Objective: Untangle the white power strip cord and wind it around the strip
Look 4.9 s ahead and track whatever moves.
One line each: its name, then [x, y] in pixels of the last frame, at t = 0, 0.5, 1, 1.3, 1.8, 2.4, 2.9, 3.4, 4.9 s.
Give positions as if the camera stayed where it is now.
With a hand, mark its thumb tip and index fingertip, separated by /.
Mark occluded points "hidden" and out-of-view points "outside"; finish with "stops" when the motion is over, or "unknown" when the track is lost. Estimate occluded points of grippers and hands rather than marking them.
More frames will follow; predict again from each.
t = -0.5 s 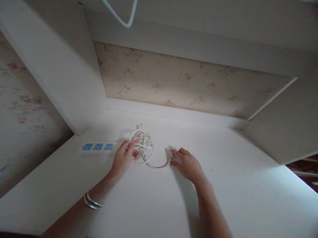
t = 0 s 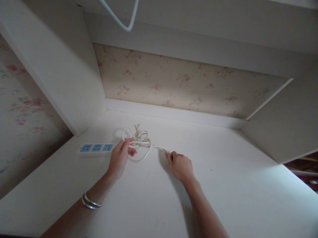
white power strip with cord: [139, 141] [140, 142] [141, 141] [142, 143] [149, 146] stops
left hand: [129, 139]/[133, 141] [132, 141]/[135, 141] [133, 141]/[136, 141] [135, 143]/[138, 142] [143, 149]/[147, 150] [145, 149]/[147, 149] [149, 154]/[151, 156] [146, 160]/[156, 154] [145, 148]/[145, 150]
right hand: [166, 153]/[171, 160] [151, 170]/[157, 181] [150, 165]/[147, 164] [151, 160]/[145, 161] [153, 152]/[150, 154] [153, 155]/[155, 149] [157, 156]/[156, 154] [150, 163]/[154, 145] [174, 146]/[171, 142]

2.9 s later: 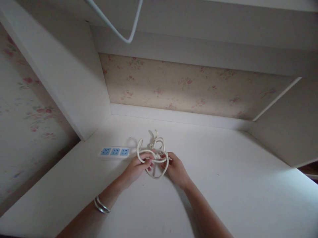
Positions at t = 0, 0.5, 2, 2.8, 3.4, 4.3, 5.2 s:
white power strip with cord: [153, 153] [152, 151] [153, 151] [152, 147] [151, 148] [150, 150] [144, 147]
left hand: [154, 159]/[156, 160] [151, 165]/[161, 159] [149, 152]/[150, 154] [152, 159]/[156, 153] [154, 165]/[153, 156] [151, 166]/[151, 160] [138, 153]/[143, 148]
right hand: [162, 160]/[161, 159] [155, 168]/[158, 149] [178, 150]/[176, 146] [162, 163]/[158, 162] [156, 168]/[160, 181] [182, 148]/[176, 149] [157, 175]/[152, 170]

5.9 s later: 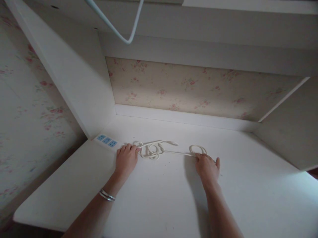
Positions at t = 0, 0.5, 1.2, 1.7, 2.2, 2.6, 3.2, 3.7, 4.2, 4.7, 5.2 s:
white power strip with cord: [151, 149] [161, 153] [156, 157] [153, 159] [153, 158] [154, 160] [157, 165] [154, 164] [155, 160] [152, 158] [156, 163]
left hand: [138, 150]/[135, 151] [134, 148]/[136, 146] [157, 165]/[156, 157] [151, 153]/[154, 149] [153, 154]/[153, 147] [155, 156]/[156, 155] [156, 159]/[159, 158] [155, 157]/[157, 154] [153, 155]/[156, 151] [149, 151]/[151, 146] [155, 156]/[157, 151]
right hand: [200, 159]/[195, 156] [202, 148]/[203, 144] [187, 149]/[182, 145] [186, 155]/[182, 148] [174, 160]/[168, 154] [180, 154]/[177, 150] [177, 158]/[172, 152] [164, 169]/[157, 161] [173, 157]/[170, 152] [180, 157]/[178, 163] [164, 165]/[162, 172]

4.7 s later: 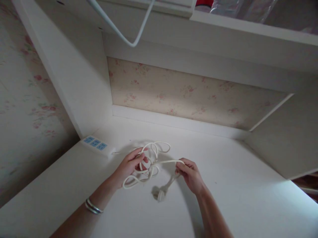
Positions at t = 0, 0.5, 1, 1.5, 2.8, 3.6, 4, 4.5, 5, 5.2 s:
white power strip with cord: [149, 163] [153, 168] [146, 160] [150, 162] [152, 166] [155, 167] stops
left hand: [146, 155]/[148, 150] [152, 161]/[154, 156] [139, 149]/[139, 142] [147, 156]/[149, 151] [151, 160]/[152, 152] [155, 168]/[158, 156] [156, 172]/[161, 161] [156, 174]/[162, 170] [155, 170]/[161, 163] [155, 170]/[161, 163]
right hand: [177, 163]/[175, 169] [161, 170]/[159, 178] [162, 172]/[158, 169] [172, 159]/[167, 162] [176, 158]/[177, 152] [161, 164]/[158, 163] [162, 160]/[171, 162] [161, 162]/[168, 168] [160, 162]/[168, 168] [161, 167]/[166, 166]

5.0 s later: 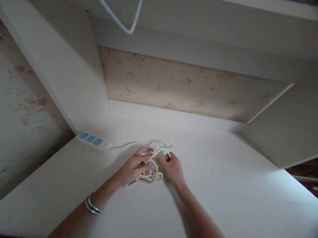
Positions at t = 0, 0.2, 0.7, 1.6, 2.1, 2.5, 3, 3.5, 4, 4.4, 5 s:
white power strip with cord: [152, 163] [152, 163] [151, 164] [144, 153] [135, 145] [142, 150] [146, 155] [150, 166] [147, 162] [152, 163] [150, 163]
left hand: [152, 164]/[158, 157] [152, 164]/[158, 157] [153, 165]/[158, 160] [132, 140]/[134, 140] unknown
right hand: [157, 156]/[165, 162] [158, 161]/[163, 160] [158, 158]/[158, 161] [164, 156]/[164, 161] [202, 145]/[198, 150] unknown

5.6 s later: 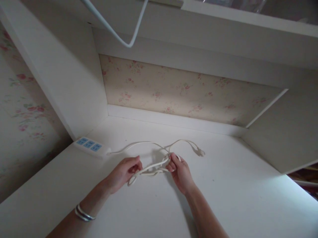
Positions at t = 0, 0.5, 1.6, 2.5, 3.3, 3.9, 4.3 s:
white power strip with cord: [155, 166] [156, 167] [160, 171] [163, 169] [173, 163] [174, 159] [168, 159]
left hand: [140, 157]/[140, 171] [155, 167]/[156, 177] [142, 216]/[145, 233] [140, 160]/[144, 162] [141, 155]/[144, 153] [137, 159]/[142, 153] [141, 166]/[147, 160]
right hand: [174, 153]/[173, 160] [159, 161]/[158, 169] [185, 150]/[182, 156] [191, 149]/[185, 157] [195, 149]/[191, 153] unknown

